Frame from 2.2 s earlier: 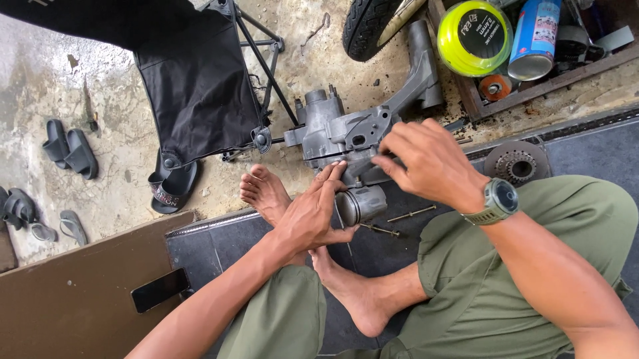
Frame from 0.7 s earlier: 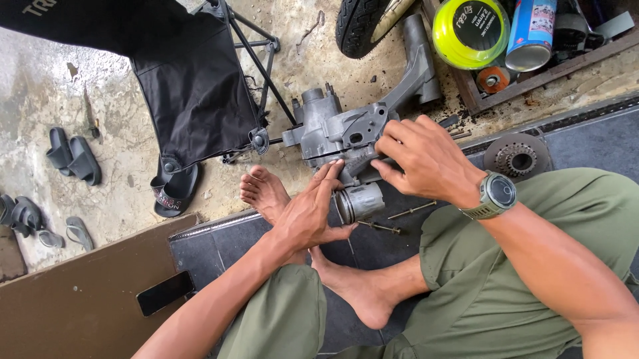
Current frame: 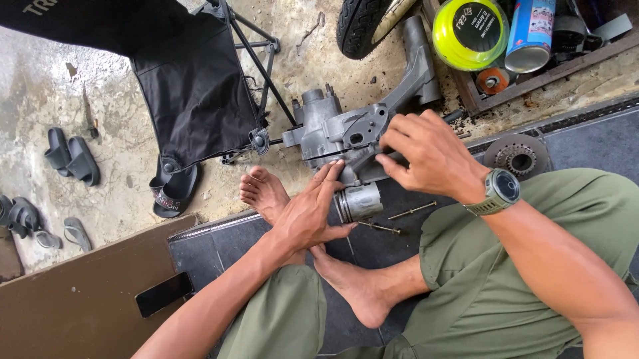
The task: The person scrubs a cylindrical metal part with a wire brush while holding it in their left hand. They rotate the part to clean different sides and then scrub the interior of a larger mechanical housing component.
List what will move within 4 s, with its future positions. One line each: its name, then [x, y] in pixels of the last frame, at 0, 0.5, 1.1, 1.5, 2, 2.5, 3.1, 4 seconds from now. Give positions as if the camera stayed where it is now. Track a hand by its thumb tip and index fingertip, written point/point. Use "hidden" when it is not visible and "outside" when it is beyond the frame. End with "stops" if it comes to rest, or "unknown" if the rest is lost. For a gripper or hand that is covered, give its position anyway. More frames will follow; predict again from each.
left hand: [354, 224]/[343, 188] [354, 227]/[345, 176] [352, 227]/[343, 186] [352, 226]/[343, 186] [352, 226]/[343, 185] [353, 227]/[343, 185] [353, 228]/[342, 190] [353, 209]/[342, 177]
right hand: [377, 158]/[383, 150] [373, 165]/[383, 162] [371, 159]/[386, 160] [370, 163]/[383, 162] [373, 161]/[382, 159] [383, 148]/[394, 148] [379, 152]/[390, 150] [379, 149]/[388, 147]

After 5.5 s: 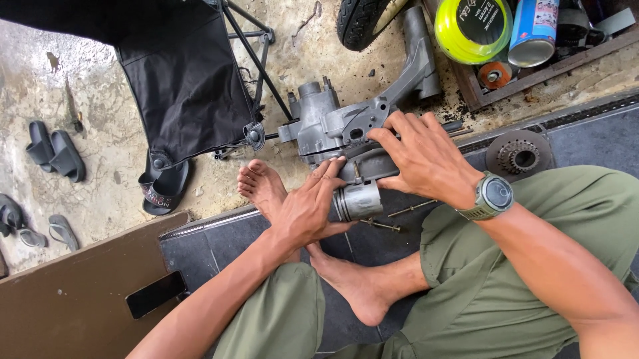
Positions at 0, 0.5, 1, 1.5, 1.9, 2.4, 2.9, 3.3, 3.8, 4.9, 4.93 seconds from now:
black wire brush: [369, 147] [374, 150] [372, 154] [380, 151] [379, 153] [378, 156] [369, 160] [374, 158] [375, 157] [383, 151] [383, 151]
right hand: [380, 183]/[373, 135] [384, 169]/[375, 140] [370, 196]/[371, 148] [380, 193]/[381, 142] [383, 190]/[382, 144] [380, 167]/[380, 149] [377, 170]/[379, 167] [379, 161]/[384, 159] [380, 158]/[385, 158] [385, 154]/[384, 146] [386, 155]/[384, 146]

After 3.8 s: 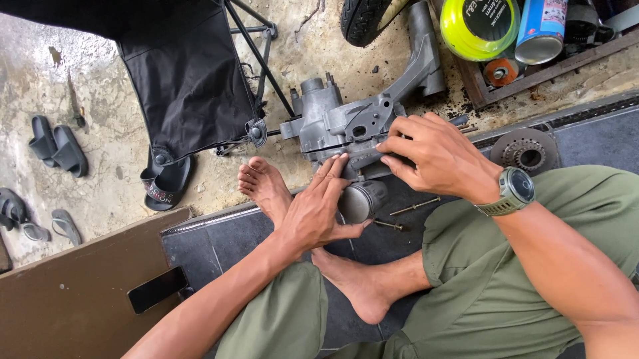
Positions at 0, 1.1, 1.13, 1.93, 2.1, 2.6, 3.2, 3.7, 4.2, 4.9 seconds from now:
left hand: [366, 225]/[347, 189] [361, 223]/[348, 186] [361, 224]/[348, 186] [356, 224]/[345, 188] [356, 224]/[345, 188] [356, 221]/[346, 185] [361, 223]/[345, 185] [367, 228]/[350, 187] [364, 225]/[353, 186] [368, 224]/[357, 181]
right hand: [382, 157]/[388, 156] [388, 153]/[387, 143] [388, 153]/[387, 144] [391, 179]/[384, 153] [390, 185]/[385, 154] [384, 182]/[381, 152] [387, 179]/[381, 150] [392, 180]/[381, 155] [384, 181]/[381, 154] [379, 204]/[380, 151]

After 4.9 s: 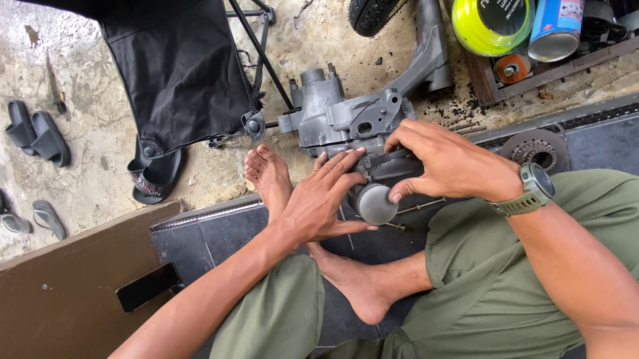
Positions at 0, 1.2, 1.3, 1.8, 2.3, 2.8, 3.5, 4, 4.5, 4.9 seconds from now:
black wire brush: [389, 157] [392, 168] [396, 178] [387, 220] [403, 219] stops
silver cylindrical piston: [375, 203] [363, 205] [361, 205] [369, 201] stops
left hand: [374, 227]/[363, 181] [363, 224]/[360, 185] [360, 225]/[362, 183] [358, 222]/[359, 185] [355, 225]/[357, 186] [361, 225]/[359, 186] stops
right hand: [387, 207]/[388, 151] [379, 211]/[386, 159] [385, 209]/[400, 170] [394, 228]/[387, 230] [377, 222]/[393, 247] [378, 222]/[381, 233] [376, 222]/[378, 225] stops

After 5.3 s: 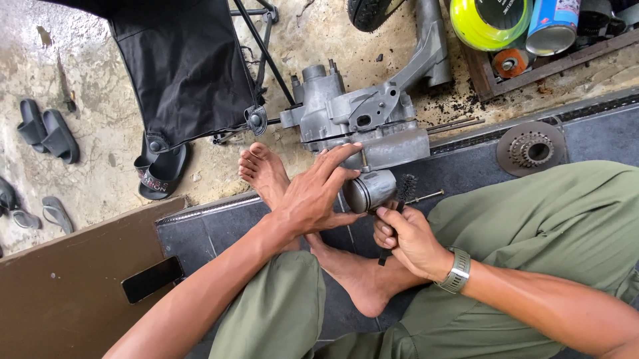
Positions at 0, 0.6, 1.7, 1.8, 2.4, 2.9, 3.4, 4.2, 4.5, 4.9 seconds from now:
black wire brush: [401, 205] [400, 205] [400, 206] [400, 207] [399, 207] [399, 207] [399, 206] [398, 206] [411, 213] [381, 262]
right hand: [377, 209]/[383, 218] [374, 213]/[383, 222] [375, 211]/[380, 218] [375, 212]/[382, 218] [372, 215]/[381, 222] [373, 211]/[378, 219] [376, 210]/[382, 217] [368, 214]/[377, 220] [383, 220]/[391, 229] [358, 263]/[378, 263]

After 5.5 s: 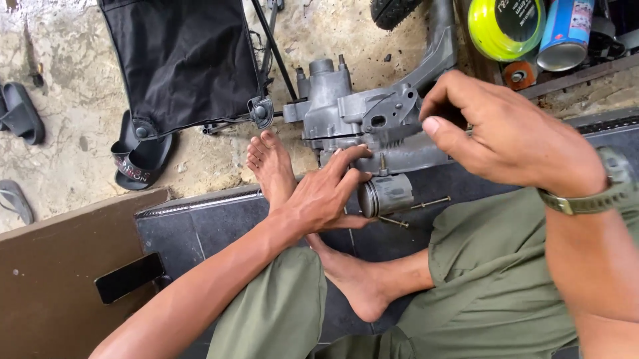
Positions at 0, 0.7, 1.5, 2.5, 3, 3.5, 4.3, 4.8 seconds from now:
black wire brush: [429, 122] [416, 148] [436, 124] [427, 139] [434, 131] [431, 127] [427, 139] [422, 144]
right hand: [428, 125]/[428, 117] [406, 155]/[421, 147] [432, 124]/[448, 120] [415, 139]/[426, 136] [422, 136]/[432, 130] [423, 130]/[434, 122] [426, 144]/[427, 138] [422, 150]/[420, 142]

